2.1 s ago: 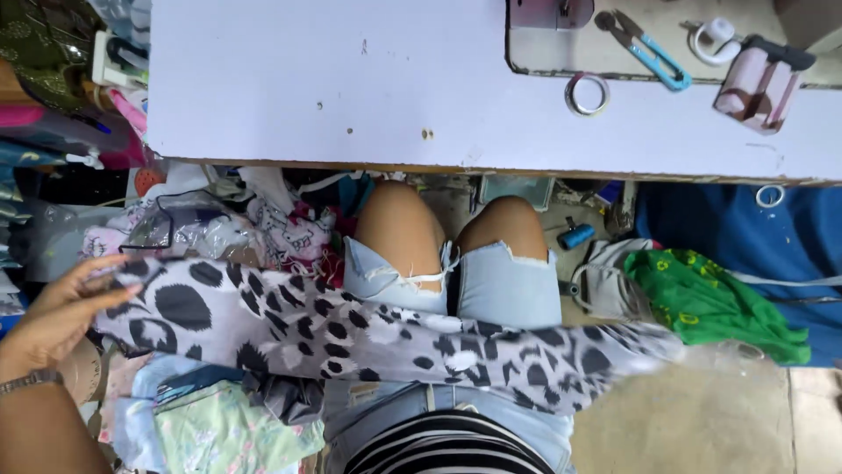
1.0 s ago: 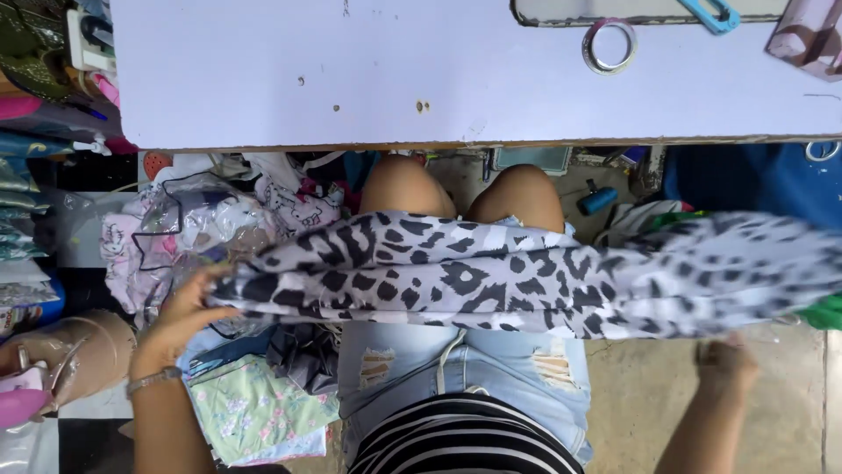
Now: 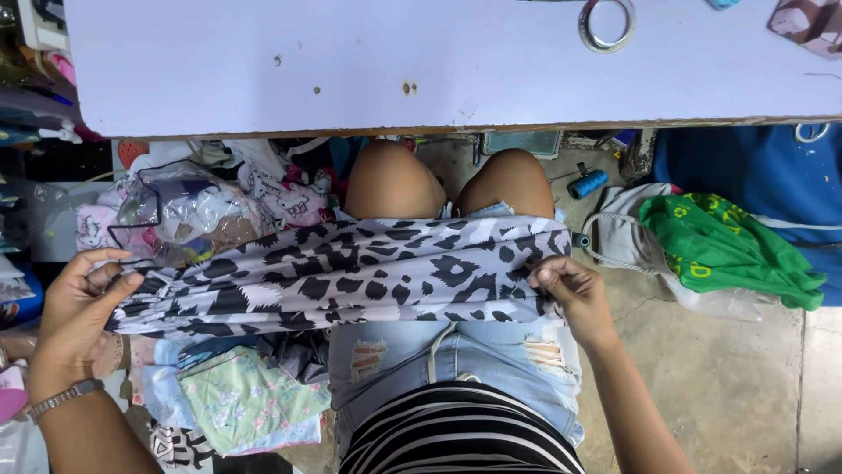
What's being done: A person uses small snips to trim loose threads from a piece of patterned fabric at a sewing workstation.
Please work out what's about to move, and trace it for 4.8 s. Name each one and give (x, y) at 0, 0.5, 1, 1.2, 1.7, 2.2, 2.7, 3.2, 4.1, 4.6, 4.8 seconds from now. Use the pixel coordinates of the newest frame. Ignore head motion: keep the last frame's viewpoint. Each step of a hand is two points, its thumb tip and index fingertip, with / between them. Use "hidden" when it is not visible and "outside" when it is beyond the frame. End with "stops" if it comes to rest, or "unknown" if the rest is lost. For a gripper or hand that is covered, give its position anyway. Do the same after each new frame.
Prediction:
grey and black leopard-print fabric: (388, 273) (458, 260) (449, 257) (448, 258) (449, 254) (454, 252) (454, 253) (456, 252) (459, 247) (455, 251) (454, 253)
blue-handled thread snips: (722, 4) (722, 4) (732, 63) (736, 86) (550, 306) (542, 298) (563, 295) (547, 305) (529, 297) (583, 293) (582, 303)
left hand: (139, 272)/(123, 255) (426, 281)/(440, 274) (495, 302)/(501, 288) (505, 302)/(510, 294) (511, 278)/(503, 281) (516, 278)/(509, 281) (501, 291)/(495, 292) (500, 291)/(494, 288) (506, 278)/(494, 282) (515, 290)/(514, 283) (508, 291)/(505, 285)
right hand: (539, 272)/(534, 277) (645, 118)/(646, 123) unknown

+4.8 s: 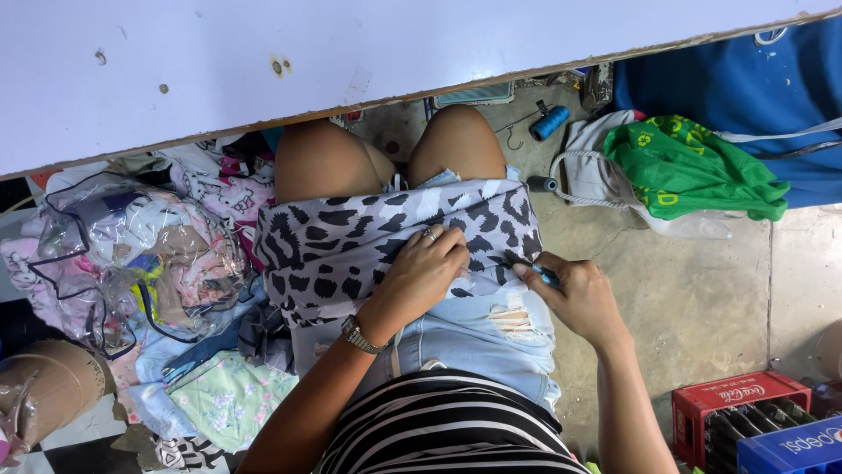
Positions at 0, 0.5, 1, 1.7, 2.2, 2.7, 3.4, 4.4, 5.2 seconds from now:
grey and black leopard-print fabric: (399, 237) (400, 239) (400, 241) (397, 238) (404, 247) (390, 249) (378, 255) (360, 256) (321, 270)
blue-handled thread snips: (538, 271) (515, 280) (511, 281) (500, 270) (518, 263) (469, 282) (412, 295) (394, 290) (263, 329)
left hand: (463, 268)/(458, 263) (467, 272)/(458, 267) (469, 255)/(456, 261) (463, 250)/(459, 256) (391, 238)/(394, 239) (374, 296)/(371, 291) (356, 290)/(353, 291) (224, 309)/(219, 301) (222, 331)/(229, 332)
right hand: (520, 271)/(537, 281) (500, 287)/(523, 286) (497, 287)/(519, 284) (485, 271)/(511, 274) (503, 268)/(524, 275) (454, 290)/(476, 285) (394, 311)/(426, 301) (375, 301)/(408, 295) (249, 344)/(277, 315)

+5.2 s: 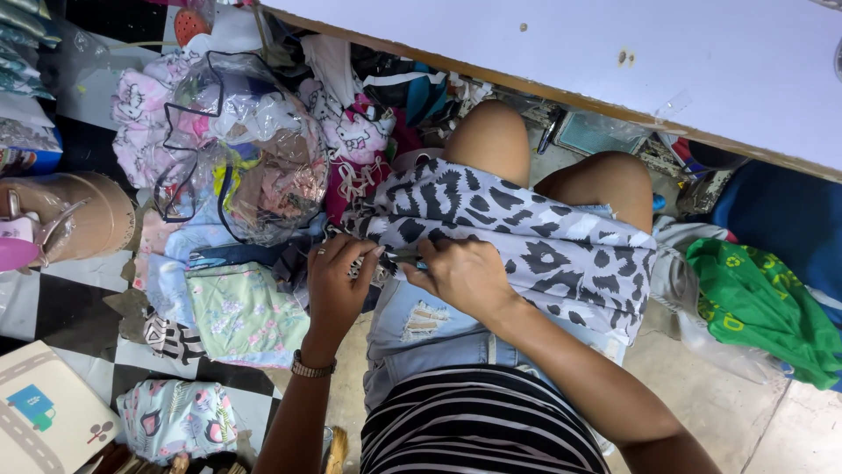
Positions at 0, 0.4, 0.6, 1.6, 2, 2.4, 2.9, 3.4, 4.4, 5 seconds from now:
grey and black leopard-print fabric: (510, 237) (504, 236) (503, 223) (511, 235) (513, 235) (534, 246) (531, 256) (545, 265) (556, 260) (554, 252)
blue-handled thread snips: (416, 263) (409, 259) (453, 234) (462, 271) (460, 269) (572, 258) (707, 304) (662, 298) (601, 302) (532, 283)
left hand: (378, 248)/(378, 251) (375, 249)/(372, 250) (376, 246)/(376, 246) (427, 250)/(428, 252) (425, 247)/(426, 249) (424, 255)/(424, 253) (265, 194)/(255, 190) (491, 275)/(495, 271) (498, 261)/(493, 262) (500, 258)/(495, 260)
right hand: (404, 271)/(428, 257) (396, 263)/(421, 258) (434, 239)/(460, 246) (447, 277)/(478, 274) (445, 270)/(473, 271) (560, 255)/(566, 270) (718, 292)/(688, 316) (670, 292)/(643, 302) (583, 296)/(578, 301) (517, 281)/(540, 287)

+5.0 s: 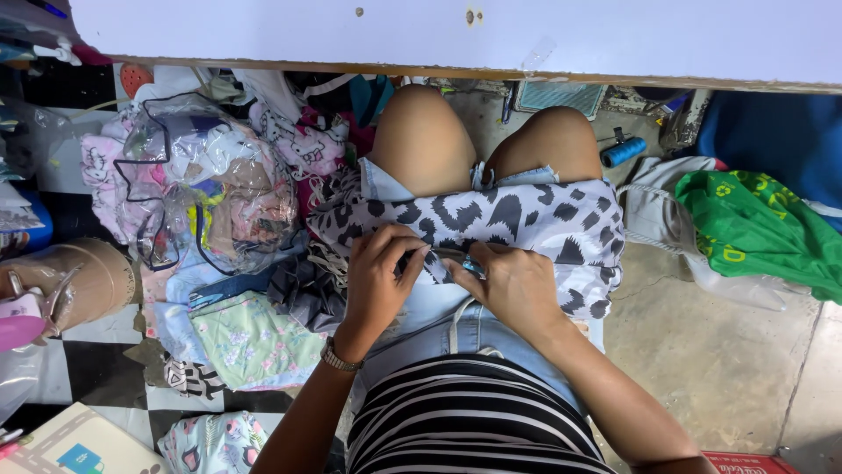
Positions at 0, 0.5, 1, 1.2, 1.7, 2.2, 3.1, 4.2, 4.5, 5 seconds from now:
grey and black leopard-print fabric: (476, 230) (469, 228) (466, 227) (465, 228) (467, 226) (507, 240) (473, 225) (466, 243) (463, 231) (458, 235)
blue-handled thread snips: (467, 265) (462, 262) (462, 260) (460, 262) (463, 256) (721, 247) (749, 233) outside outside outside
left hand: (428, 246)/(423, 250) (422, 243)/(420, 246) (420, 240)/(419, 243) (420, 239)/(419, 242) (410, 238)/(413, 241) (368, 231)/(370, 236) (178, 205)/(182, 199) (525, 233)/(541, 215) (513, 213)/(528, 191) (511, 245)/(524, 234)
right hand: (448, 267)/(479, 266) (445, 266)/(475, 266) (444, 262)/(475, 267) (440, 265)/(472, 267) (449, 256)/(476, 260) (691, 234)/(693, 254) (684, 226)/(719, 246) outside (610, 228)/(604, 224) (555, 241)/(633, 123)

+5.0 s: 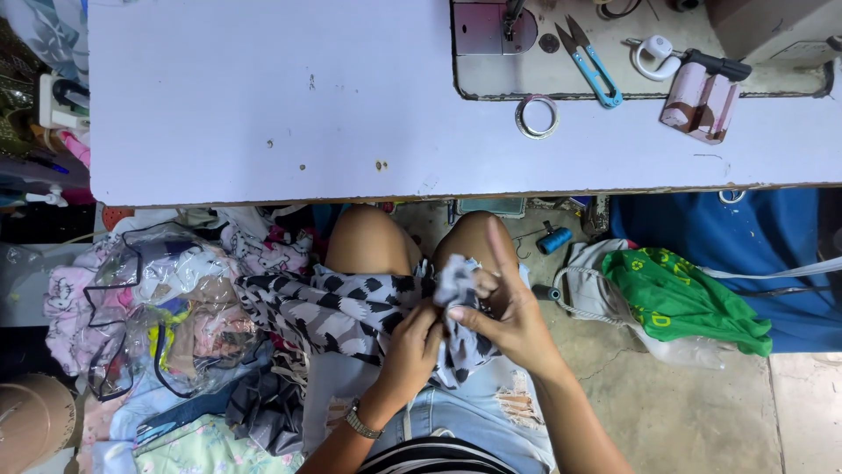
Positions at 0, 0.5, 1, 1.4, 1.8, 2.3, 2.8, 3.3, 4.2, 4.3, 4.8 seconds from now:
grey and black leopard-print fabric: (388, 316) (382, 311) (389, 308) (374, 334) (398, 335) (407, 309) (410, 281) (401, 280) (402, 288) (397, 288) (390, 288)
blue-handled thread snips: (589, 63) (589, 63) (589, 63) (589, 63) (589, 63) (589, 63) (589, 63) (589, 63) (585, 65) (584, 52) (540, 223)
left hand: (439, 322)/(448, 312) (410, 312)/(422, 305) (406, 308)/(419, 306) (435, 345)/(435, 239) (413, 333)/(403, 329) (380, 324)/(383, 304) (417, 317)/(414, 312) (444, 300)/(449, 274) (455, 321)/(471, 282) (453, 328)/(469, 278) (458, 336)/(468, 271)
right hand: (454, 309)/(490, 222) (488, 311)/(469, 281) (470, 307)/(465, 251) (440, 333)/(424, 294) (491, 332)/(481, 310) (566, 295)/(571, 277) (559, 333)/(558, 287) (491, 284)/(497, 261) (598, 74)/(605, 59) (591, 69)/(603, 51) (534, 244)/(527, 235)

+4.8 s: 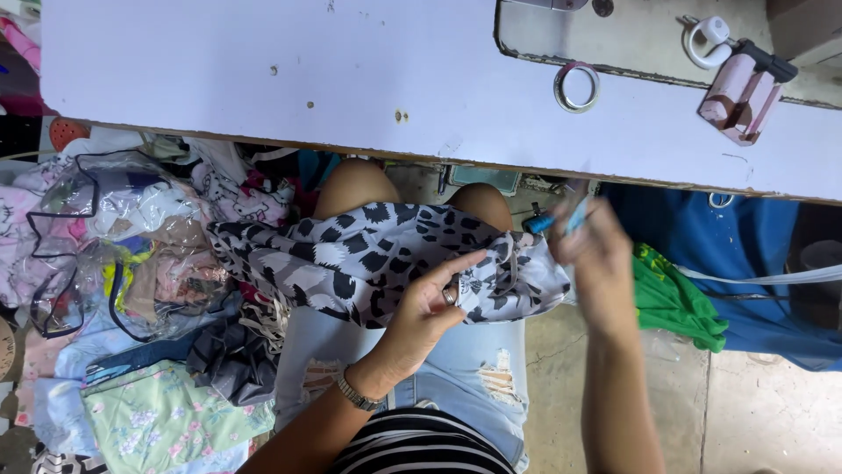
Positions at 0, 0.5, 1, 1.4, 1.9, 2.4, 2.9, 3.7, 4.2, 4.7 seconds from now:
blue-handled thread snips: (576, 211) (497, 282) (502, 266) (513, 262) (477, 287) (458, 274) (468, 268) (500, 286) (498, 285) (527, 253)
left hand: (463, 319)/(482, 251) (464, 311)/(482, 248) (468, 293)/(476, 260) (441, 263)/(441, 263) (416, 247)/(421, 247) (419, 245)/(422, 248) (379, 237)/(382, 235) (462, 269)/(467, 259) (459, 274)/(452, 258) (428, 275)/(451, 263)
right hand: (562, 232)/(551, 221) (473, 285)/(483, 283) (470, 277)/(474, 276) (486, 265)/(485, 264) (463, 298)/(477, 301) (446, 282)/(471, 283) (457, 272)/(474, 284) (487, 291)/(506, 309) (488, 288)/(504, 309) (516, 263)/(502, 279)

